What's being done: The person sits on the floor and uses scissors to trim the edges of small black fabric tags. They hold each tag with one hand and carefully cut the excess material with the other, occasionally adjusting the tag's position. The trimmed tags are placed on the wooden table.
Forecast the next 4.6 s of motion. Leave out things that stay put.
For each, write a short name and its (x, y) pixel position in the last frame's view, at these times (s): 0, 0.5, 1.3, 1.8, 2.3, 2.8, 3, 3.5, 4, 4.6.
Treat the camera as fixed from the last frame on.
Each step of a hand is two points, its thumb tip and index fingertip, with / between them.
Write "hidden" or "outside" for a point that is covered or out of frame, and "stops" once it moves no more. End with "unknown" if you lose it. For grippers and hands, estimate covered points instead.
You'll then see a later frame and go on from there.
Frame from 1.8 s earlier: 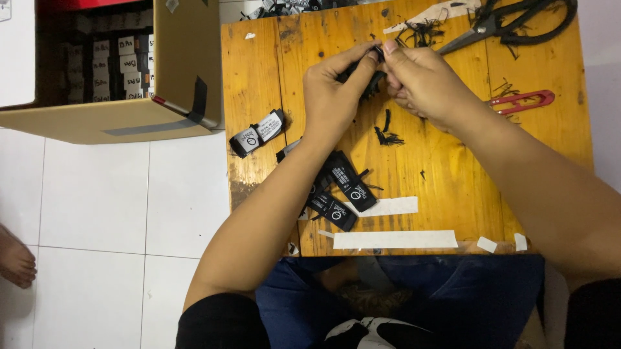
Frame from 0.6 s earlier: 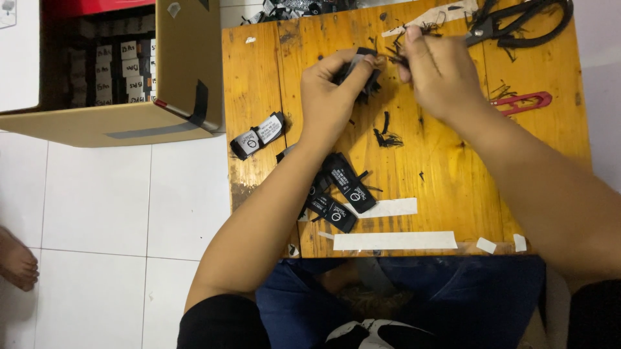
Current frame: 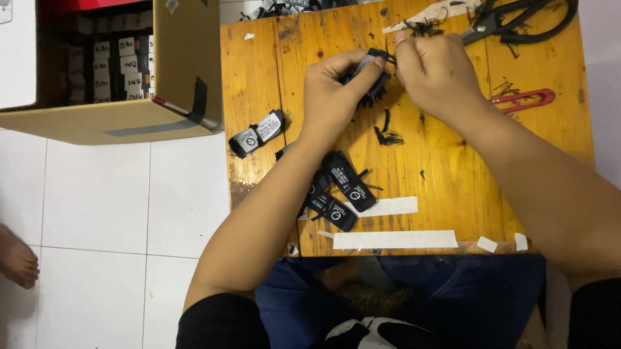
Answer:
left hand: (381, 62)/(382, 62) (383, 65)/(385, 59) (386, 65)/(390, 64) (385, 66)/(389, 61) (388, 70)/(390, 61) (389, 70)/(391, 60) (391, 70)/(393, 62) stops
right hand: (398, 36)/(420, 88) (399, 34)/(407, 87) (395, 36)/(414, 87) (396, 38)/(417, 85) (396, 42)/(419, 85) (396, 38)/(409, 86) (397, 40)/(399, 85) stops

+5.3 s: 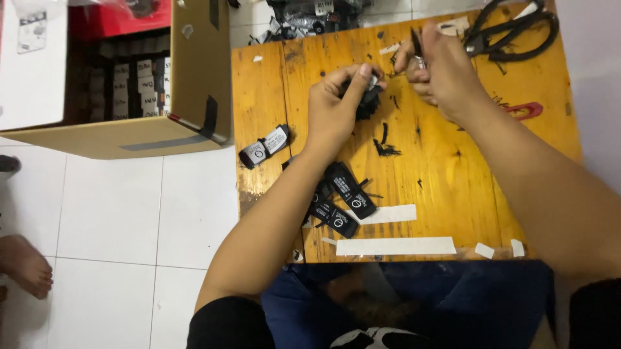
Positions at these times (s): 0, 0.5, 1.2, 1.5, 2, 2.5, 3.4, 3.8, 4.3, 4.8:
black and white fabric tag bundle: (368, 97) (356, 87) (374, 86) (377, 85) (383, 77) (355, 64) (365, 68) (560, 30) (386, 96) (385, 83)
small black thread snips: (418, 52) (410, 66) (419, 55) (420, 59) (429, 49) (426, 71) (423, 73) (432, 72) (444, 70) (448, 71)
left hand: (368, 71)/(381, 73) (315, 61)/(355, 53) (375, 90)/(383, 67) (373, 86)/(379, 59) (377, 95)/(377, 57) (361, 80)/(351, 43) (371, 89)/(350, 25) (310, 52)/(366, 32) (291, 63)/(367, 35) (378, 83)/(378, 53)
right hand: (428, 20)/(400, 70) (368, 81)/(369, 65) (392, 57)/(382, 71) (378, 77)/(384, 62) (390, 62)/(399, 57) (385, 91)/(386, 75) (384, 87)/(386, 84) (563, 9)/(552, 24) (406, 107)/(411, 96) (409, 84)/(396, 47)

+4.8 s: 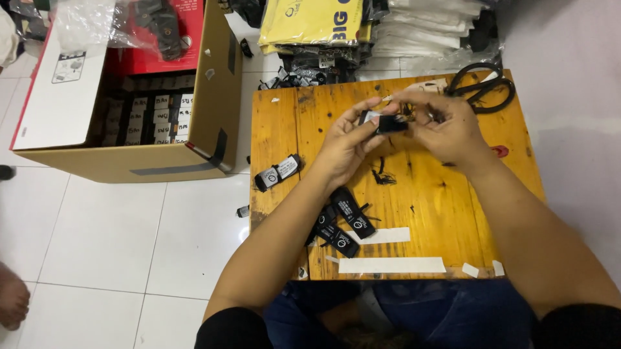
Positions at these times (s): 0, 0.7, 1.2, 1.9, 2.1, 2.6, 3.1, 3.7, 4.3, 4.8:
black and white fabric tag bundle: (384, 122) (395, 119) (406, 111) (407, 112) (413, 105) (414, 104) (417, 101) (426, 95) (419, 100) (415, 101)
small black thread snips: (434, 115) (441, 107) (449, 93) (451, 94) (460, 92) (460, 91) (463, 91) (473, 85) (464, 90) (461, 90)
left hand: (378, 122)/(378, 99) (384, 128)/(395, 112) (376, 117)/(395, 121) (400, 148)/(403, 143) (397, 148)/(400, 143) (398, 142)/(399, 139) (396, 143)/(397, 139) (387, 137)/(389, 137) (390, 136)/(393, 131) (387, 131)/(389, 133)
right hand: (403, 124)/(394, 96) (407, 108)/(415, 104) (411, 100)/(426, 107) (408, 100)/(425, 107) (422, 95)/(440, 104) (424, 93)/(441, 102) (428, 90)/(443, 98) (436, 85)/(454, 93) (429, 89)/(445, 95) (426, 91)/(442, 96)

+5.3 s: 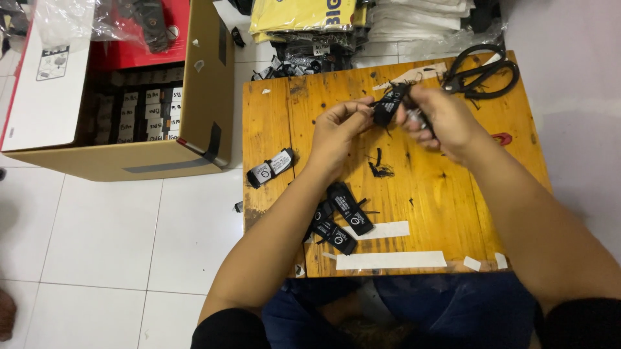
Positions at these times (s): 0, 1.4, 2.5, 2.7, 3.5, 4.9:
black and white fabric tag bundle: (389, 105) (393, 102) (403, 90) (432, 102) (478, 300) outside
small black thread snips: (418, 117) (404, 136) (448, 81) (501, 83) (572, 328) outside
left hand: (375, 117)/(376, 114) (378, 117)/(377, 115) (351, 96)/(353, 102) (361, 111)/(378, 133) (425, 330)/(439, 269) outside
right hand: (416, 85)/(404, 115) (385, 115)/(392, 133) (403, 101)/(443, 93) (434, 109)/(490, 101) (493, 323)/(546, 337) outside

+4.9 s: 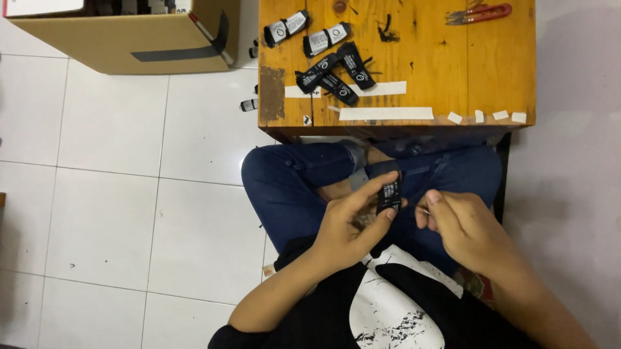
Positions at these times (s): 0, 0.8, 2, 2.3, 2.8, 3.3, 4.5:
black and white fabric tag bundle: (390, 194) (393, 195) (392, 201) (390, 194) (391, 194) (394, 193) (426, 170)
small black thread snips: (425, 211) (411, 203) (412, 203) (410, 209) (403, 200) (403, 201) (453, 178)
left hand: (394, 213)/(395, 175) (397, 213)/(402, 172) (398, 216)/(406, 176) (395, 214)/(402, 172) (395, 215)/(401, 176) (400, 214)/(407, 171) (355, 187)/(350, 163)
right hand: (432, 195)/(421, 229) (418, 182)/(424, 224) (418, 181)/(428, 225) (413, 191)/(430, 231) (404, 188)/(427, 226) (404, 188)/(427, 226) (429, 185)/(434, 177)

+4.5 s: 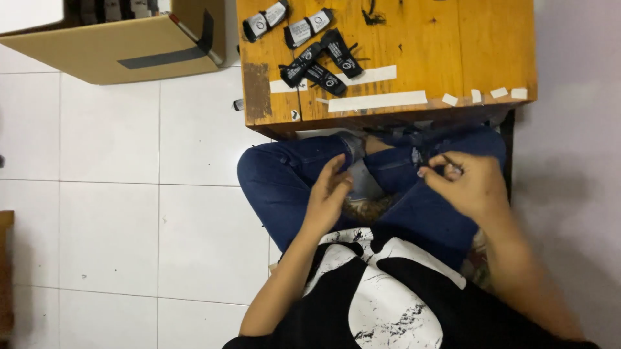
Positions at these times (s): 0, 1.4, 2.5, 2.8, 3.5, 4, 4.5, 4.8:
black and white fabric tag bundle: (423, 158) (398, 138) hidden hidden hidden hidden hidden hidden
small black thread snips: (452, 164) hidden (448, 165) (446, 164) (491, 139) (509, 147) stops
black fabric tag bundle: (343, 54) (343, 54) (343, 54) (343, 54) (343, 54) (343, 54) (354, 39) (357, 73)
left hand: (350, 181)/(344, 156) (380, 161)/(384, 147) (420, 314)/(443, 300) (403, 327)/(439, 310) (279, 161)/(252, 150) (303, 71)/(331, 34) (339, 33)/(335, 39) (353, 81)/(340, 61)
right hand: (427, 173)/(432, 164) (427, 131)/(413, 125) (447, 159)/(448, 162) (445, 159)/(446, 163) (477, 134)/(499, 140) (503, 138)/(504, 151) (507, 139)/(504, 154) (507, 138)/(506, 158)

